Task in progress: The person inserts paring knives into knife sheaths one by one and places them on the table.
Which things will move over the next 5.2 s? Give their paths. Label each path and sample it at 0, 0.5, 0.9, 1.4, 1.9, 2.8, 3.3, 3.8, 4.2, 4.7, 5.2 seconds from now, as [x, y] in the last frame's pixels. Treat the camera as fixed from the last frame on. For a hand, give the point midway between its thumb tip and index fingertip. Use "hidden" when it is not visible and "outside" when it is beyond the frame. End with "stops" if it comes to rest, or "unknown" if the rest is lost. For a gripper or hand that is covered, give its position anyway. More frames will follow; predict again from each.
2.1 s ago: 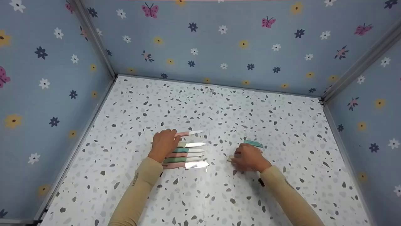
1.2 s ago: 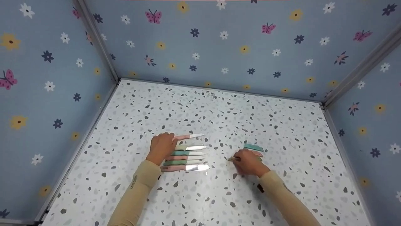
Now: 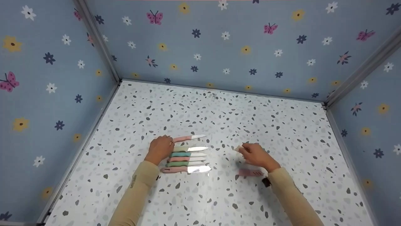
cream-handled paring knife: [188, 149] [188, 149] [188, 149] [187, 147] [187, 141] [199, 145] [204, 149] [206, 150] [206, 150] [207, 151] [210, 151]
cream knife sheath: [239, 149] [240, 151] [239, 152] [239, 154] [239, 154] [238, 149] [234, 149] [234, 150] [234, 150] stops
left hand: [170, 142] [171, 142] [173, 147] [175, 145] [174, 142] [189, 143] [193, 148] [194, 149] [194, 149] [196, 151] [198, 151]

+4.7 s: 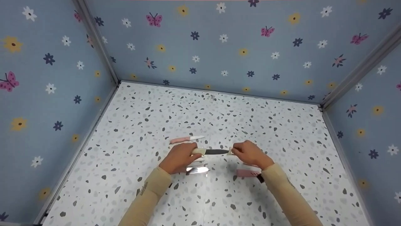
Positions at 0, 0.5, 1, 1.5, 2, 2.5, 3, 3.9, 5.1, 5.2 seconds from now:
cream-handled paring knife: [206, 151] [208, 152] [210, 151] [211, 150] [212, 150] [214, 151] [213, 151] [213, 151] [198, 149] [195, 146]
cream knife sheath: [231, 151] [230, 152] [228, 152] [225, 152] [224, 152] [223, 153] [222, 152] [220, 152] [215, 148] [213, 146]
left hand: [194, 151] [197, 151] [198, 151] [199, 150] [201, 149] [203, 151] [204, 151] [206, 151] [190, 147] [187, 146]
right hand: [229, 150] [227, 150] [226, 150] [224, 150] [221, 150] [222, 150] [220, 151] [217, 150] [224, 146] [226, 146]

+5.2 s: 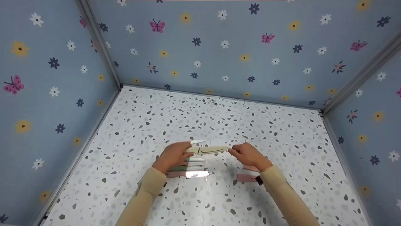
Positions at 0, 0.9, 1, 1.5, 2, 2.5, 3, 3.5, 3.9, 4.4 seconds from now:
cream-handled paring knife: [195, 150] [166, 134] [165, 133] [158, 134] stops
cream knife sheath: [213, 150] [177, 125] [174, 125] [166, 126] [163, 124] stops
left hand: [188, 150] [159, 135] [157, 133] [151, 135] [150, 137] [150, 136] [150, 135] [163, 134] [171, 140] [173, 141]
right hand: [227, 151] [242, 156] [244, 155] [250, 155] [251, 155] [254, 152] [254, 149] [249, 148] stops

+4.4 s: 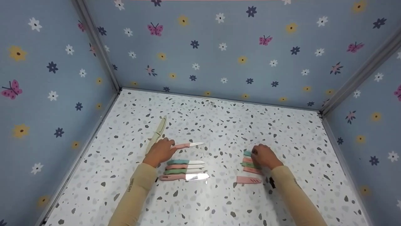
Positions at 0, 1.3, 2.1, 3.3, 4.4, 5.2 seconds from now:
teal-handled paring knife: [186, 162] [187, 162] [187, 160] [195, 151] [206, 155] [206, 156]
teal knife sheath: [248, 153] [244, 152] [242, 154] [239, 153] [229, 156] [227, 156]
left hand: [172, 144] [180, 156] [180, 155] [189, 150] [198, 154] [199, 154]
right hand: [247, 151] [241, 150] [240, 152] [236, 151] [226, 153] [225, 153]

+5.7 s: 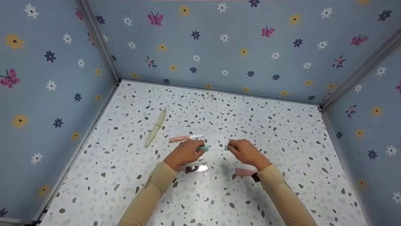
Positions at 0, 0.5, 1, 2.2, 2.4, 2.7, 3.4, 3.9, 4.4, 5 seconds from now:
teal-handled paring knife: [206, 148] [207, 149] [208, 150] [210, 152] [210, 152] [210, 152] [211, 152] [212, 152] [211, 152] [188, 140]
teal knife sheath: [227, 148] [226, 149] [224, 151] [222, 153] [222, 153] [222, 153] [219, 153] [218, 153] [217, 152] [203, 137]
left hand: [199, 148] [199, 148] [201, 149] [204, 151] [204, 151] [205, 151] [206, 151] [207, 151] [205, 151] [185, 139]
right hand: [223, 146] [223, 147] [223, 148] [220, 150] [220, 150] [220, 150] [217, 150] [216, 150] [214, 149] [225, 149]

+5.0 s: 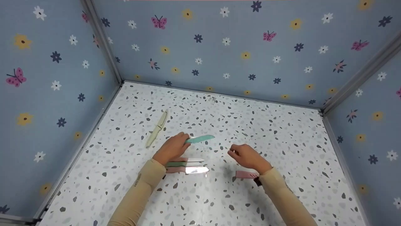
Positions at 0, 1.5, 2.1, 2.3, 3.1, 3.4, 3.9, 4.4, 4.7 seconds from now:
teal-handled paring knife: [189, 141] [167, 131] stops
teal knife sheath: [204, 138] [173, 125] stops
left hand: [186, 140] [162, 132] [162, 132] [162, 131] [167, 131] [174, 140] [175, 142] stops
right hand: [225, 151] [235, 156] [242, 156] [246, 156] [252, 153] [251, 152] [248, 153] stops

